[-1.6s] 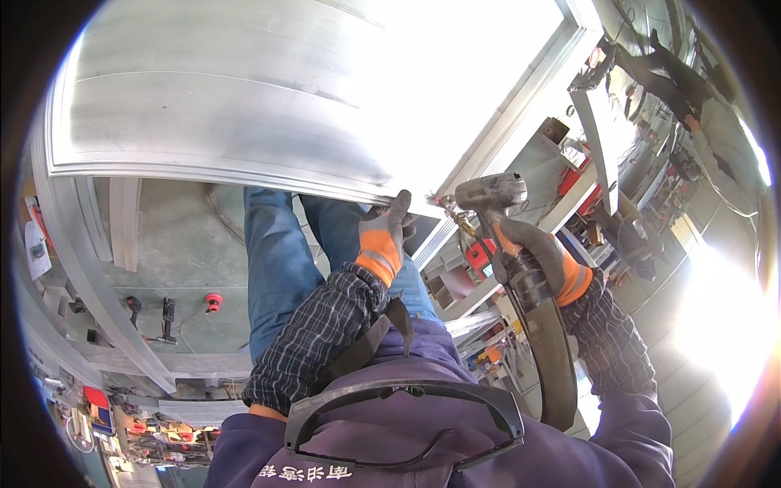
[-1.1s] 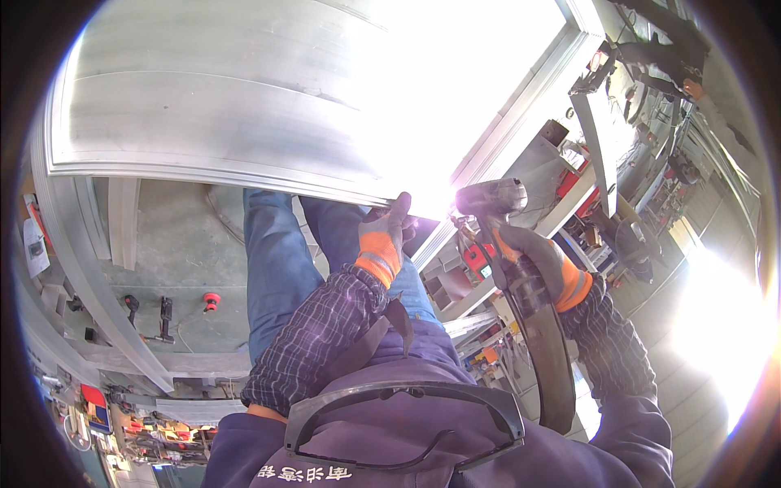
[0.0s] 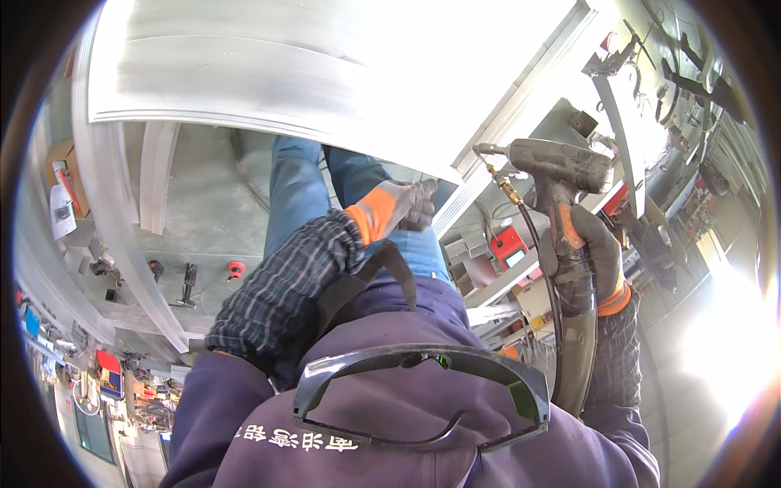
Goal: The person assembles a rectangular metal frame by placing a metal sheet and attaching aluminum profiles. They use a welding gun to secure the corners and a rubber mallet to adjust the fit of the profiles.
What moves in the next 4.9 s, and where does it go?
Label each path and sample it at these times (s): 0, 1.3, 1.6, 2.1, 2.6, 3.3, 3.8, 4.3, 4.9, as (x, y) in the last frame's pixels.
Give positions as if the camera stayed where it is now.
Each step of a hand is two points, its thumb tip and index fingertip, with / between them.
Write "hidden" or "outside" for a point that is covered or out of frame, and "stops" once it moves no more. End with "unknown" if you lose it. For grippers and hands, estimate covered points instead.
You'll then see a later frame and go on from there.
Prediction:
welding gun: (559, 168) (570, 194) (569, 194) (570, 194) (571, 193) (571, 159) (525, 138) (469, 123) (552, 176)
dark safety glasses: (422, 368) (422, 368) (423, 405) (421, 399) (419, 395) (105, 120) (152, 46) hidden hidden
left hand: (432, 177)/(430, 195) outside/(426, 238) outside/(530, 477) outside (423, 449)/(454, 430) (62, 171)/(68, 167) (134, 63)/(132, 63) (161, 45)/(161, 41) (134, 158)/(147, 139)
right hand: (582, 209)/(559, 229) (580, 237)/(547, 251) (579, 237)/(551, 261) (581, 237)/(549, 261) (579, 235)/(549, 260) (575, 220)/(542, 201) (451, 165)/(427, 153) (353, 137)/(348, 137) (532, 265)/(522, 217)

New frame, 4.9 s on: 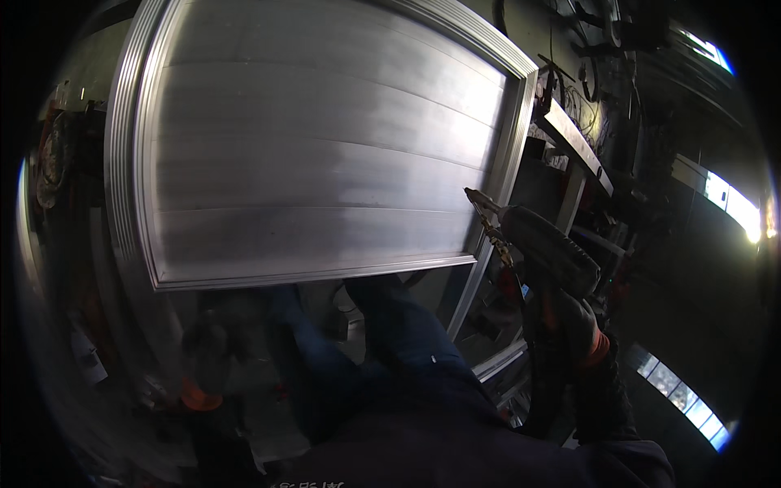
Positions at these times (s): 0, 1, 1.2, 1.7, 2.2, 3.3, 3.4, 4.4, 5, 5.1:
welding gun: (549, 251) (557, 276) (552, 270) (542, 262) (533, 250) (541, 237) (534, 239) (531, 247) (536, 215) (548, 198)
left hand: (223, 323)/(227, 304) (405, 255)/(403, 251) (419, 249)/(412, 247) (361, 255)/(342, 259) (385, 198)/(367, 152) (375, 209)/(356, 160) (367, 199)/(347, 149) (348, 191)/(328, 141) (315, 165)/(253, 162) (315, 170)/(252, 168)
right hand: (556, 305)/(540, 280) (567, 302)/(554, 313) (565, 293)/(551, 308) (556, 283)/(544, 301) (545, 278)/(533, 291) (542, 270)/(528, 267) (539, 272)/(515, 255) (542, 283)/(513, 245) (555, 247)/(550, 267) (568, 237)/(554, 255)

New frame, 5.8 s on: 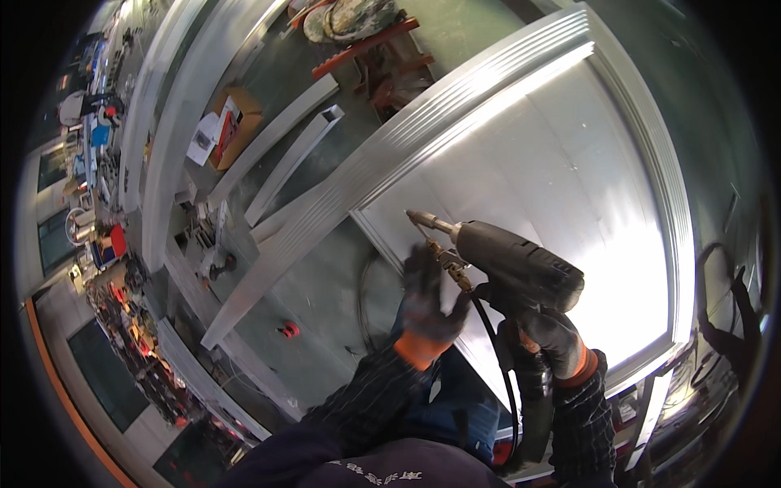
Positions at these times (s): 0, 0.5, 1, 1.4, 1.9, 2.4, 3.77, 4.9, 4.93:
welding gun: (517, 268) (485, 241) (487, 250) (471, 239) (460, 239) (458, 237) (544, 357) (683, 327) (696, 320)
left hand: (459, 293)/(431, 254) (424, 267)/(426, 263) (398, 262)/(423, 250) (399, 264)/(417, 251) (405, 271)/(429, 256) (407, 268)/(415, 255) (504, 367)/(508, 333) (652, 342)/(653, 323) (663, 337)/(667, 316)
right hand: (531, 320)/(500, 297) (500, 283)/(474, 274) (500, 288)/(476, 270) (489, 284)/(463, 274) (475, 280)/(451, 267) (469, 280)/(448, 260) (526, 441)/(559, 413) (529, 399)/(539, 409) (519, 410)/(524, 419)

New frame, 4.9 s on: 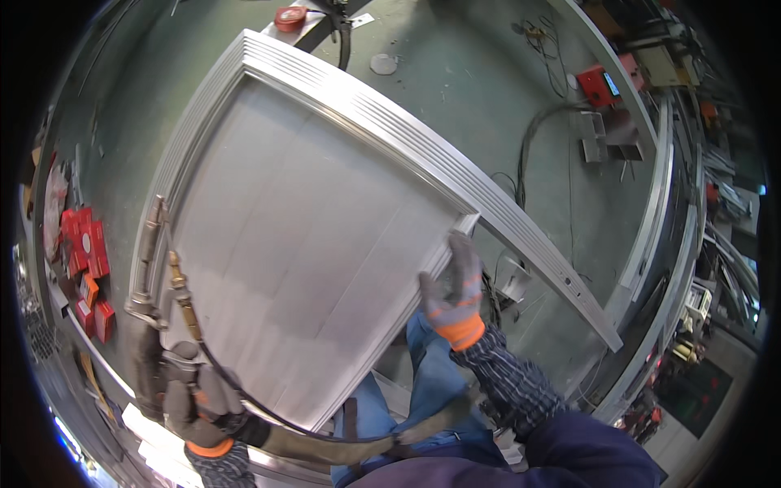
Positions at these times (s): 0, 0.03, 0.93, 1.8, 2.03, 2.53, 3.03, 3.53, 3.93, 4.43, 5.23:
welding gun: (151, 364) (138, 355) (296, 272) (382, 231) (391, 228) (394, 229) (394, 231) (337, 222) (135, 314) (412, 466) (375, 463)
left hand: (182, 377)/(182, 340) (171, 377)/(167, 339) (314, 317)/(318, 291) (391, 269)/(396, 260) (397, 267)/(402, 261) (401, 267)/(400, 268) (396, 270)/(397, 269) (357, 265)/(356, 243) (167, 343)/(191, 284) (431, 450)/(442, 441) (383, 451)/(385, 447)
right hand: (417, 271)/(439, 234) (437, 277)/(466, 243) (468, 227)/(445, 220) (466, 227)/(443, 226) (468, 229)/(447, 226) (469, 228)/(446, 224) (468, 227)/(443, 227) (461, 222)/(439, 211) (425, 354)/(404, 340) (525, 435)/(519, 422) (535, 369)/(534, 358)

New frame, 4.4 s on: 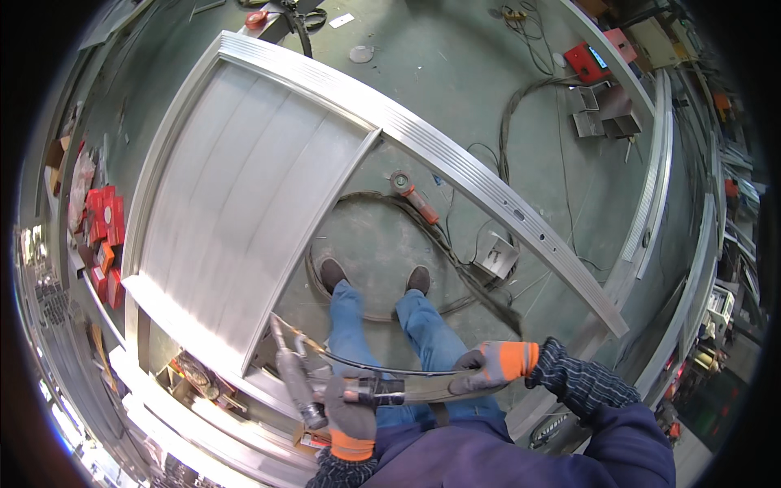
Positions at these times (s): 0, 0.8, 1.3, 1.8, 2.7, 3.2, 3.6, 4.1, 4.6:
welding gun: (301, 388) (299, 406) (320, 383) (286, 354) (343, 283) (344, 277) stops
short ribbed aluminum profile: hidden (343, 357) (343, 357) (343, 357) (343, 357) (365, 380) (349, 378) (357, 410) (400, 416)
left hand: (330, 379)/(347, 373) (310, 395)/(315, 392) (330, 376)/(335, 375) (294, 349)/(295, 350) (361, 283)/(360, 286) (376, 359)/(364, 374) (366, 359)/(349, 369) (355, 364)/(330, 375) (379, 305)/(343, 300)
right hand: (456, 388)/(461, 378) (508, 335)/(505, 320) (497, 294)/(497, 296) (452, 324)/(454, 321) (460, 220)/(463, 217) (432, 203)/(434, 204) (379, 221)/(376, 218) (361, 319)/(348, 313) (381, 300)/(355, 269)

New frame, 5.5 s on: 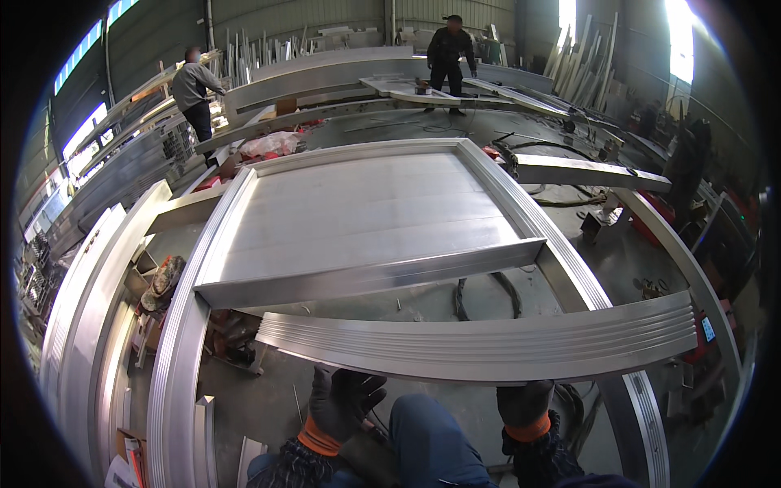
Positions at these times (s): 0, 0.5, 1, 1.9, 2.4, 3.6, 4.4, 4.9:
short ribbed aluminum profile: (470, 348) (426, 351) (398, 359) (410, 337) (419, 336) (354, 331) (399, 305) (400, 304)
left hand: (317, 365)/(359, 357) (297, 369)/(335, 352) (284, 372)/(322, 348) (276, 348)/(300, 328) (275, 344)/(294, 323) (254, 334)/(280, 325) (255, 322)/(274, 307) (266, 326)/(283, 313)
right hand: (501, 366)/(507, 353) (492, 371)/(513, 347) (523, 364)/(496, 343) (487, 347)/(457, 344) (501, 346)/(481, 331) (573, 315)/(552, 301) (553, 276)/(526, 272) (559, 272)/(530, 269)

